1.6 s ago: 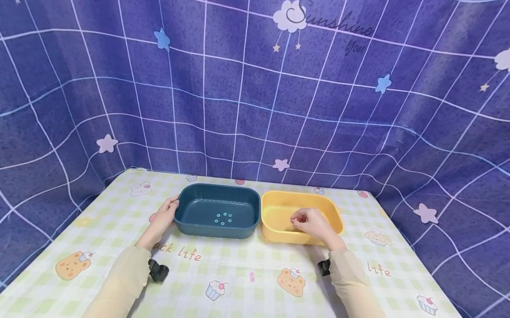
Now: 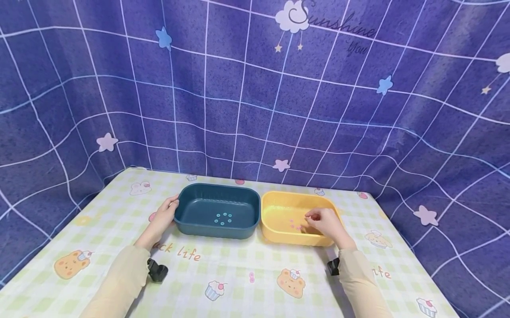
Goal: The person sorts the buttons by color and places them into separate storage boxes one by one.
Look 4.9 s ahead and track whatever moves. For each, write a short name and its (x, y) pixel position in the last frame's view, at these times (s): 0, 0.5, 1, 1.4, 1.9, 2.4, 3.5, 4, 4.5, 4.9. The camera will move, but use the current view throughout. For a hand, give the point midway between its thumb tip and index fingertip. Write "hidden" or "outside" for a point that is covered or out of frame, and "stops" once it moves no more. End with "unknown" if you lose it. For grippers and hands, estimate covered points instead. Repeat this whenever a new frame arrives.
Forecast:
right hand: (300, 218) (300, 218) (293, 217) (287, 217) (280, 221) (271, 226) (252, 245) (247, 253) (245, 260) (245, 262)

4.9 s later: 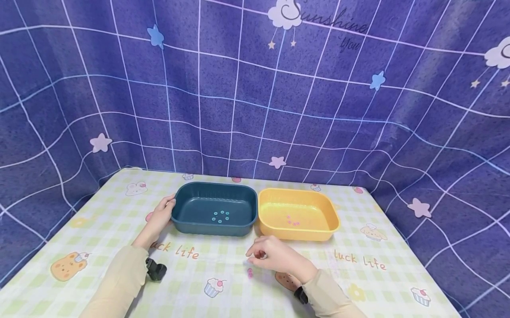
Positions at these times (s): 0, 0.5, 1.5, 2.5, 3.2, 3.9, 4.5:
small pink button: (250, 270) (250, 270) (250, 270) (249, 270) (248, 261) (260, 234) (269, 220)
right hand: (243, 259) (245, 261) (245, 271) (244, 271) (244, 261) (255, 237) (264, 223)

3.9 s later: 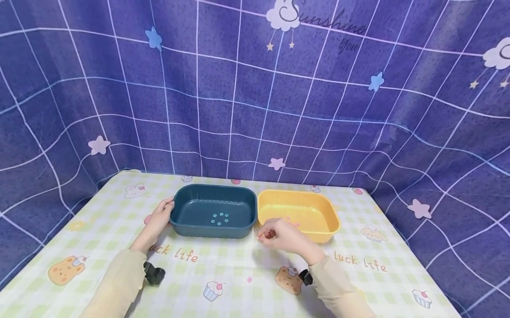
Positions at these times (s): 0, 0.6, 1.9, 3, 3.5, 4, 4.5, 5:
small pink button: (259, 237) (269, 222) (287, 216) (297, 214) (296, 214) hidden hidden hidden
right hand: (254, 239) (263, 225) (282, 217) (292, 215) (291, 215) (291, 214) (284, 215) (278, 219)

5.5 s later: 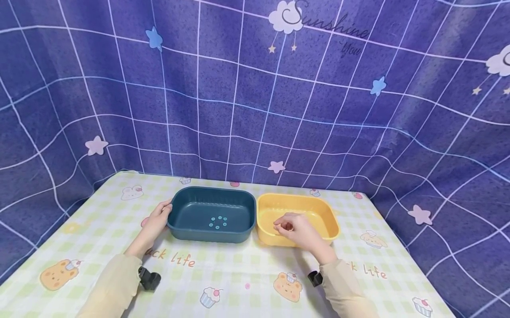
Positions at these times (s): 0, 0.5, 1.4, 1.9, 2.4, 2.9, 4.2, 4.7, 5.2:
right hand: (270, 227) (261, 233) (250, 254) (242, 267) (240, 273) (241, 282) stops

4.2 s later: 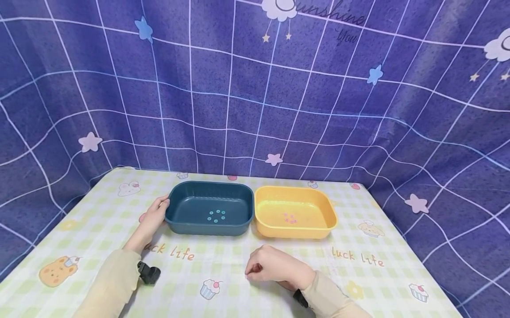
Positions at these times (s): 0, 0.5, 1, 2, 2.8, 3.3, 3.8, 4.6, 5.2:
small pink button: (247, 276) (246, 276) (245, 274) (248, 252) (258, 230) (266, 222) (271, 218) (276, 214) (283, 212)
right hand: (242, 276) (242, 276) (241, 274) (244, 254) (255, 231) (260, 225) (265, 221) (271, 216) (278, 214)

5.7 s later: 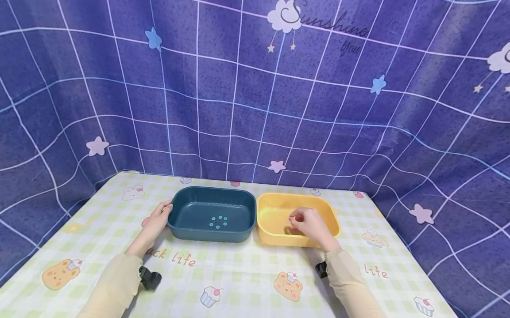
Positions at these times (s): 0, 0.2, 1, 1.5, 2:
small pink button: (290, 219) (292, 219) (300, 218) (303, 217) (293, 222)
right hand: (284, 220) (286, 220) (295, 218) (298, 218) unknown

